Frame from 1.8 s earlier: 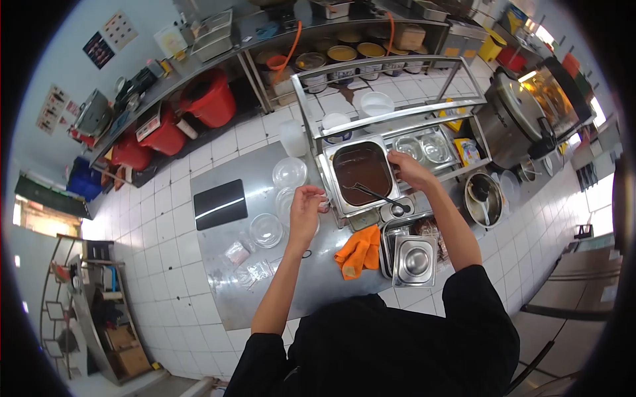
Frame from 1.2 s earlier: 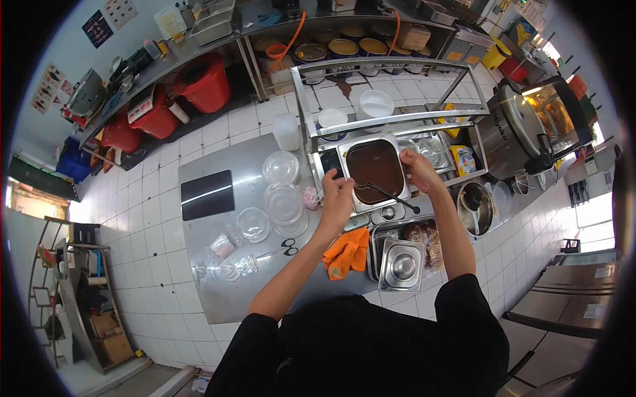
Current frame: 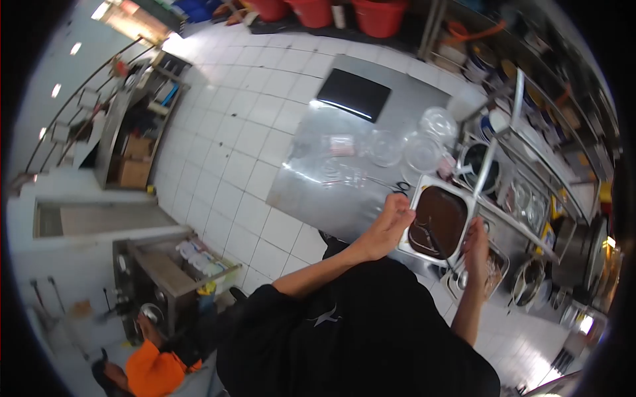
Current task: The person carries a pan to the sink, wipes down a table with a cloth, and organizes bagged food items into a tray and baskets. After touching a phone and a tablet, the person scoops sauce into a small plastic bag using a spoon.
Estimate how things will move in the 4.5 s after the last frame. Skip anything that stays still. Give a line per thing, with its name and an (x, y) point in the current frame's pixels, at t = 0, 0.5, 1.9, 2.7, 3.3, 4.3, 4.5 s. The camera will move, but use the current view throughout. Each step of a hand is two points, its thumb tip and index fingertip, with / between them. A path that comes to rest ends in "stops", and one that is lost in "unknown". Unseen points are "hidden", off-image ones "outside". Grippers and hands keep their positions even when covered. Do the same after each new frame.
steel pan of brown sauce: (438, 221) (356, 217) (369, 214) (358, 214) stops
black long-handled spoon: (437, 245) (357, 233) (365, 232) stops
orange cloth: (443, 233) (443, 233) (443, 231) (428, 228) stops
labelled clear plastic packet: (342, 145) (342, 145) (342, 145) (330, 133) (296, 204) (283, 190) (285, 192)
left hand: (410, 215)/(406, 205) (329, 207)/(329, 205) (433, 249)/(446, 232) (329, 148)/(333, 130) (295, 217)/(302, 186) (277, 204)/(285, 161) (275, 209)/(290, 165)
right hand: (481, 222)/(469, 225) (399, 209)/(388, 213) (443, 256)/(452, 247) (378, 219)/(383, 207) (298, 205)/(301, 204) (287, 196)/(292, 187) (287, 196)/(288, 190)

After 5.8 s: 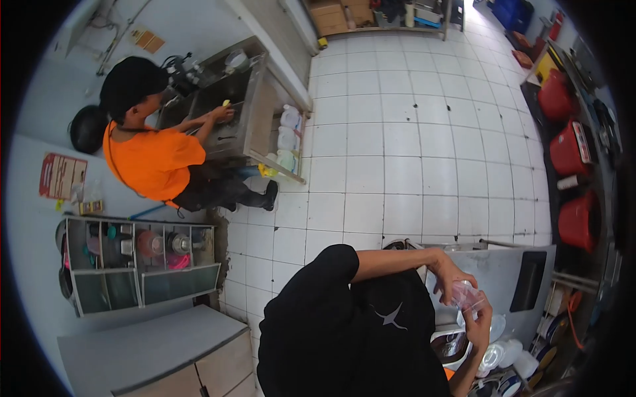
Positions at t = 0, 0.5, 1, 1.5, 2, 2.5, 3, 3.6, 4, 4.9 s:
labelled clear plastic packet: (465, 296) (464, 308) (457, 301) (478, 298) (486, 308) (486, 314) (501, 285) stops
stack of small red-striped zip bags: hidden hidden hidden hidden hidden (488, 333) (484, 357) (471, 323) (476, 300) (472, 275)
left hand: (443, 304)/(473, 291) (456, 312)/(482, 315) (471, 314)/(475, 318) (482, 298)/(492, 291) (507, 304)/(505, 302) (504, 310)/(503, 309) (514, 275)/(510, 274) (510, 287)/(503, 284) (485, 304)/(482, 306) (473, 284)/(473, 283)
right hand: (467, 305)/(467, 294) (466, 325)/(463, 322) (464, 317)/(460, 313) (481, 317)/(478, 314) (487, 322)/(484, 317) (490, 336)/(488, 329) (484, 363)/(485, 357) (476, 333)/(474, 324) (479, 308)/(472, 300) (469, 310)/(466, 308)

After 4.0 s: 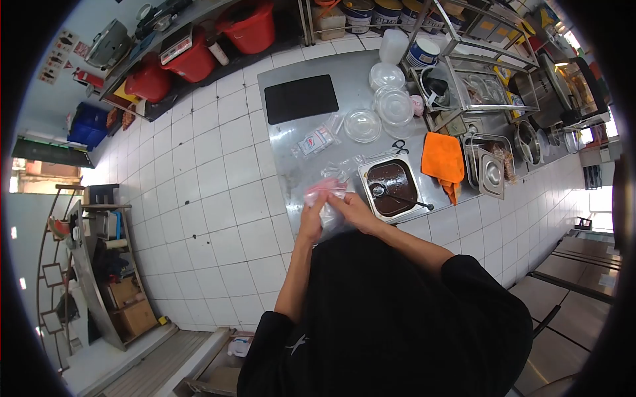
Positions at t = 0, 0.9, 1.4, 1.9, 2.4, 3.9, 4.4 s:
stack of small red-striped zip bags: (326, 195) (311, 190) (324, 200) stops
small clear zip bag: hidden (333, 200) (324, 207) (341, 227) (359, 235) (464, 276) (451, 259)
left hand: (322, 192)/(330, 185) (316, 191)/(317, 187) (313, 196)/(306, 192) (334, 218)/(333, 214) (351, 224)/(350, 228) (463, 283)/(465, 269) (448, 257)/(446, 245)
right hand: (329, 197)/(324, 206) (341, 196)/(341, 196) (336, 194)/(337, 198) (346, 224)/(347, 222) (368, 243)/(377, 230) (468, 276)/(470, 276) (464, 274)/(463, 265)

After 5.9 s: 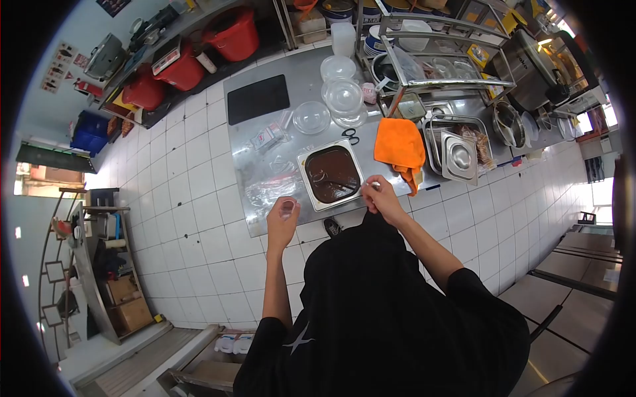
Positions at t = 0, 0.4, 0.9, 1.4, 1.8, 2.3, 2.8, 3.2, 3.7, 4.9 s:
black long-handled spoon: (350, 187) (355, 168) (361, 167) (374, 139) (373, 135) (371, 136) (370, 139) (372, 142) (373, 144) (353, 161)
small clear zip bag: (287, 207) (291, 210) (287, 198) (302, 177) (306, 170) (306, 165) (321, 166) (329, 161) (324, 159) (313, 156)
left hand: (299, 205)/(295, 201) (305, 207)/(299, 202) (302, 198)/(295, 191) (320, 180)/(310, 168) (318, 170)/(313, 160) (312, 168)/(308, 157) (325, 172)/(323, 158) (345, 158)/(338, 146) (344, 154)/(336, 142) (335, 151)/(327, 143)
right hand: (366, 182)/(366, 181) (372, 162)/(362, 165) (387, 160)/(375, 163) (428, 137)/(414, 137) (431, 133)/(417, 133) (431, 134)/(415, 133) (431, 138)/(415, 139) (436, 142)/(416, 142) (442, 154)/(419, 153) (406, 202)/(389, 191)

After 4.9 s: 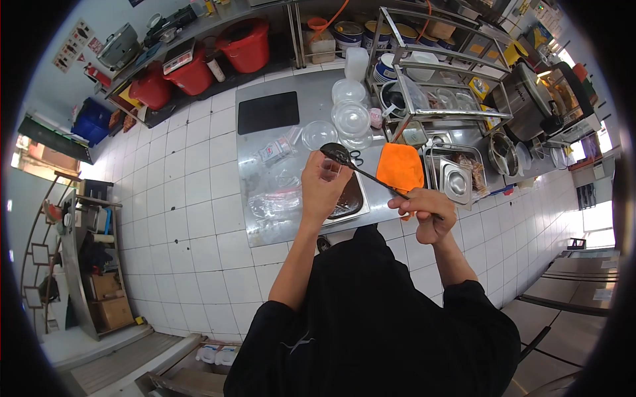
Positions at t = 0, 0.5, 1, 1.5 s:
black long-handled spoon: (372, 177) (379, 169) (359, 194) hidden
small clear zip bag: (330, 171) (335, 179) (300, 216) (332, 224)
left hand: (351, 167)/(344, 160) (353, 180)/(345, 165) (317, 219)/(295, 174) (338, 234)/(345, 177)
right hand: (419, 214)/(404, 205) (434, 192)/(416, 184) (382, 188)/(375, 187) (347, 215)/(346, 210)

